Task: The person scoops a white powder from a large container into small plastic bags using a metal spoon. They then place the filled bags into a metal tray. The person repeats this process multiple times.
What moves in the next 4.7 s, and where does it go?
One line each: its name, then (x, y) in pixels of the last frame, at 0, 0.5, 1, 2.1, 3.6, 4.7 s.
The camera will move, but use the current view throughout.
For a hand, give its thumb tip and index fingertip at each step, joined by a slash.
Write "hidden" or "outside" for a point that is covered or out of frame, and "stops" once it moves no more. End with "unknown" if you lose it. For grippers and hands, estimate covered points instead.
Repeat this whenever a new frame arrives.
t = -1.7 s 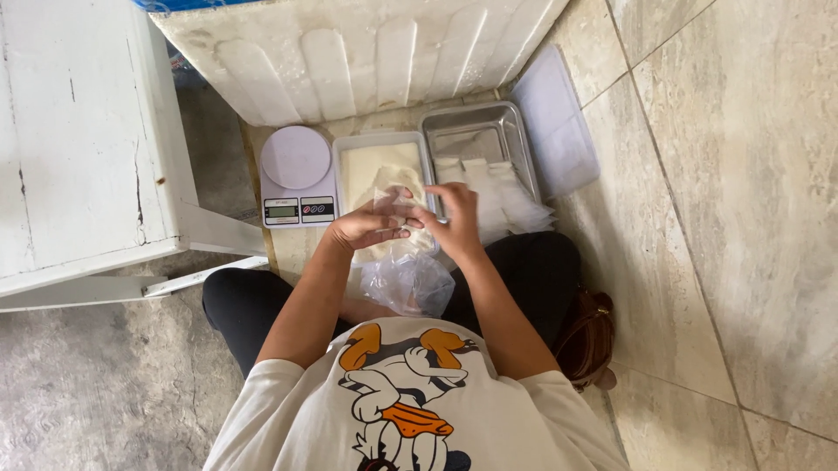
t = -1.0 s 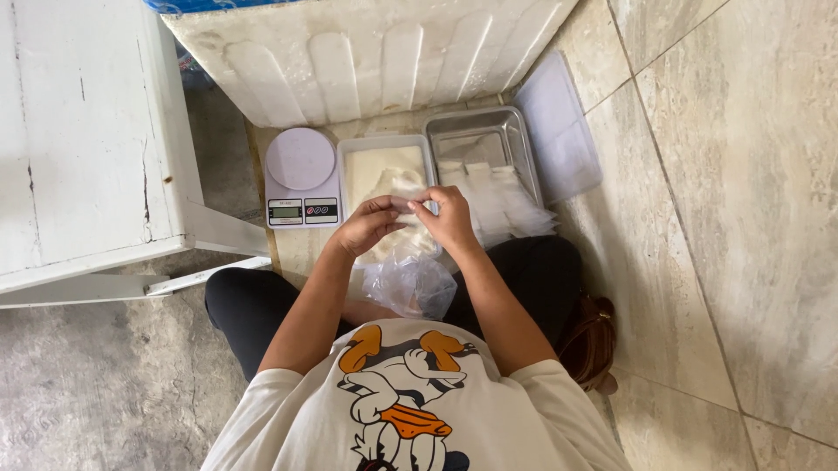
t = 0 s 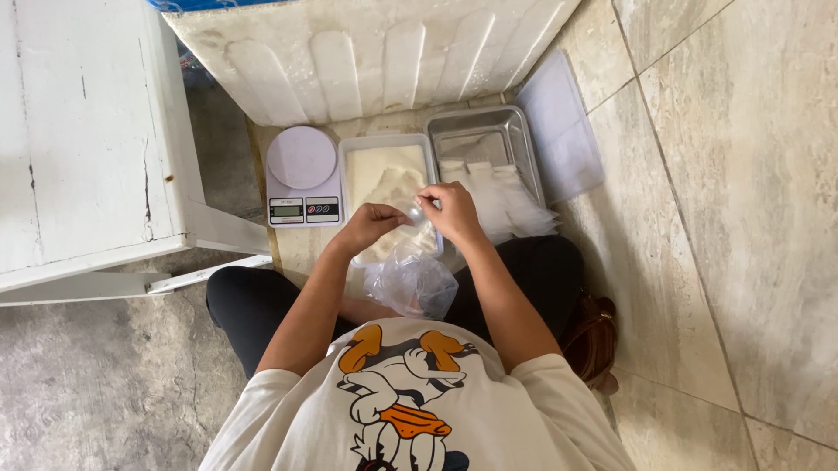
small clear plastic bag: (411, 216) (464, 191) (469, 185) (463, 188) hidden hidden
left hand: (405, 219)/(410, 218) (382, 226)/(374, 237) (390, 235)/(373, 215) (397, 240)/(374, 208) (398, 238)/(375, 211) (427, 236)/(425, 231)
right hand: (417, 201)/(416, 198) (477, 179)/(474, 174) (489, 167)/(487, 164) (478, 201)/(478, 193) (409, 292)/(409, 294) (441, 235)/(438, 228)

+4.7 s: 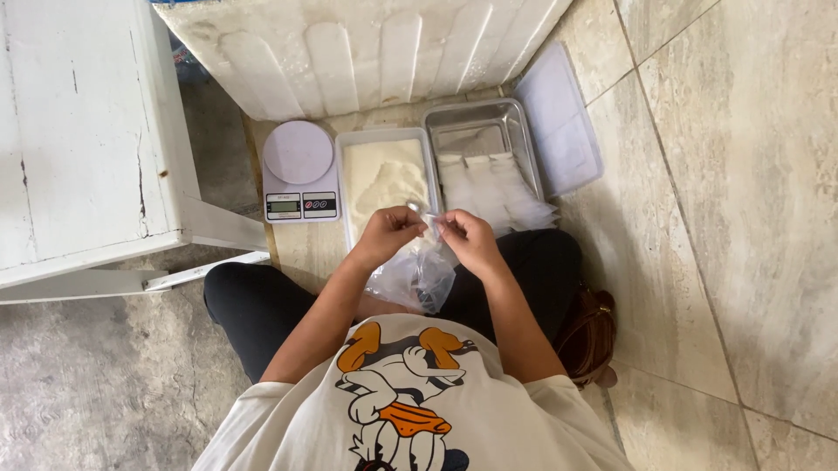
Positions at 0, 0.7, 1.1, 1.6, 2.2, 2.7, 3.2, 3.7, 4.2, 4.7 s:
small clear plastic bag: (429, 233) (411, 227) (414, 224) (411, 222) (410, 220) (409, 222) (407, 222) (390, 216) (376, 216) (375, 217)
left hand: (425, 230)/(423, 224) (393, 206)/(391, 213) (392, 204)/(391, 216) (393, 204)/(392, 213) (389, 204)/(393, 208) (412, 234)/(412, 207) (406, 228)/(407, 210) (392, 226)/(390, 210) (380, 223)/(371, 208) (381, 224)/(372, 208)
right hand: (440, 228)/(436, 222) (436, 216)/(441, 214) (436, 210)/(440, 209) (429, 213)/(430, 213) (431, 211)/(431, 210) (415, 223)/(415, 221) (414, 232)/(411, 225) (445, 203)/(448, 192) (439, 210)/(443, 207) (433, 208)/(432, 204)

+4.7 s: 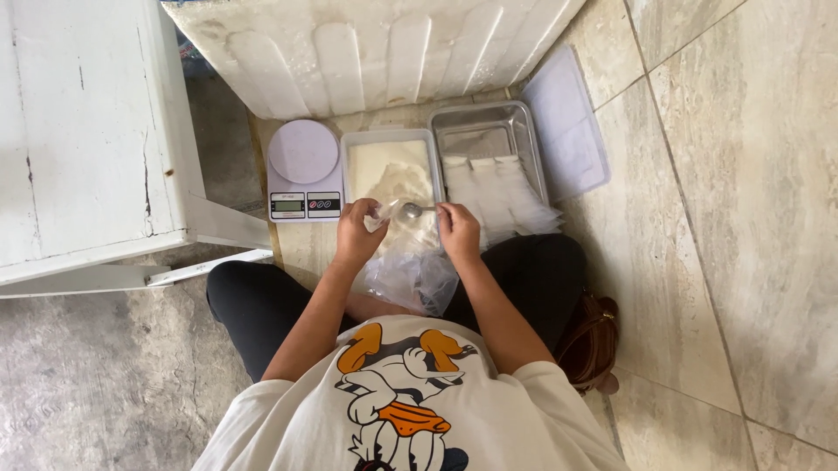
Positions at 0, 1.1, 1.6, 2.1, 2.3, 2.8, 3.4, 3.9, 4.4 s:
metal spoon: (426, 209) (446, 210) (450, 200) (435, 202) (425, 202) (434, 191) (437, 227) hidden hidden
small clear plastic bag: (380, 217) (376, 215) (385, 213) (396, 214) (402, 214) (393, 205) (393, 206) (409, 211) (412, 212)
left hand: (386, 224)/(377, 208) (381, 222)/(372, 206) (384, 221)/(380, 202) (398, 222)/(396, 202) (411, 225)/(406, 201) (402, 214)/(397, 201) (392, 213)/(418, 176) (406, 227)/(428, 193) (399, 218)/(417, 202)
right hand: (439, 209)/(437, 205) (479, 209)/(477, 209) (495, 190)/(491, 193) (471, 187)/(467, 190) (436, 190)/(437, 189) (465, 189)/(461, 185) (445, 231)/(451, 229) (422, 201)/(422, 187) (422, 199)/(422, 196)

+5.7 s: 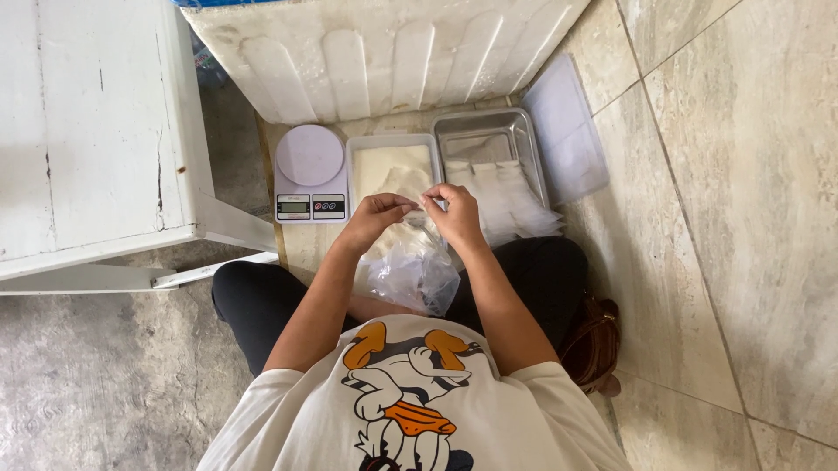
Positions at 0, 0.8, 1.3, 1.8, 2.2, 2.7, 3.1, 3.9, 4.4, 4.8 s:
small clear plastic bag: (415, 225) (412, 225) (415, 226) (415, 226) (416, 226) (416, 226) (430, 226) (477, 176) (490, 192) (490, 178)
left hand: (413, 207)/(416, 203) (401, 203)/(401, 201) (407, 204)/(407, 202) (409, 207)/(408, 203) (409, 216)/(410, 210) (408, 228)/(408, 222) (392, 221)/(372, 195) stops
right hand: (422, 201)/(424, 197) (423, 211)/(419, 206) (423, 210)/(426, 206) (422, 211)/(425, 206) (421, 209)/(422, 203) (420, 221)/(419, 206) (442, 212)/(439, 207) (489, 158)/(487, 154) (492, 196)/(484, 187) (474, 207)/(473, 200)

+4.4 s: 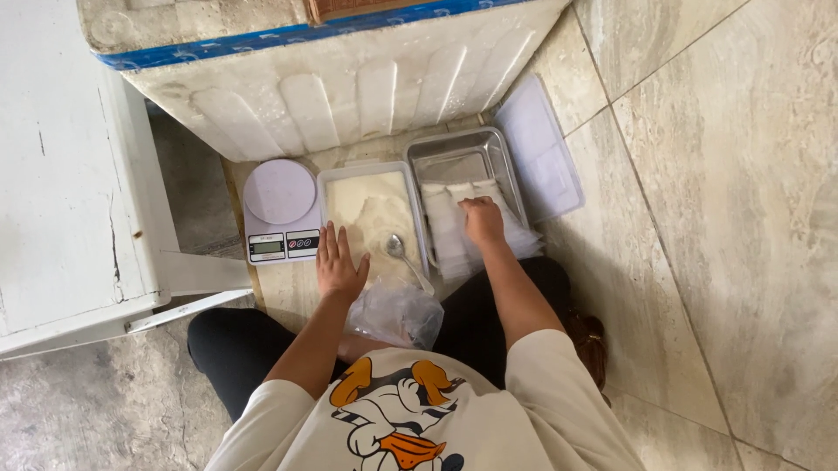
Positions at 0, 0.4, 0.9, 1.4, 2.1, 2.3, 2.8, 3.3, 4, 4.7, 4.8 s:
right hand: (469, 216)/(461, 206) (450, 236)/(448, 228) (400, 324)/(395, 318) (399, 319)/(397, 310) (380, 317)/(388, 317) (382, 316)/(390, 318) (385, 315)/(390, 308) (378, 318)/(385, 314) (390, 317)/(389, 313) (402, 308)/(404, 309) (412, 303)/(413, 299)

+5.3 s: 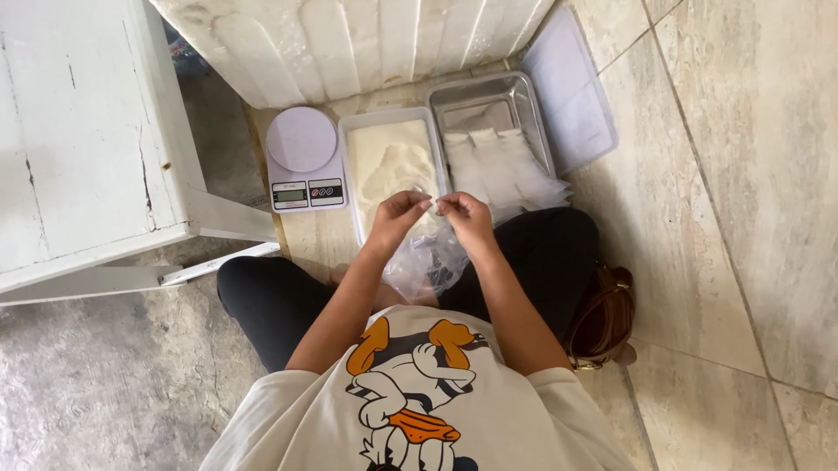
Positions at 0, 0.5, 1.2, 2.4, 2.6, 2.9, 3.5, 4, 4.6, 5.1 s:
small clear plastic bag: (431, 220) (415, 221) (415, 215) (418, 215) (420, 206) (419, 209) (419, 207) (394, 211) (387, 207) (388, 206)
left hand: (428, 203)/(427, 198) (405, 193)/(405, 198) (416, 198)/(416, 201) (406, 194)/(406, 202) (431, 223)/(397, 169) (421, 219)/(421, 189) (415, 221)/(416, 198) (399, 219)/(395, 199) (393, 215)/(385, 196) (395, 219)/(384, 194)
right hand: (439, 203)/(437, 201) (424, 208)/(429, 207) (422, 206)/(430, 204) (432, 203)/(428, 202) (437, 204)/(430, 197) (415, 217)/(412, 199) (435, 206)/(432, 194) (444, 233)/(455, 231) (453, 204)/(448, 199) (464, 198)/(463, 198)

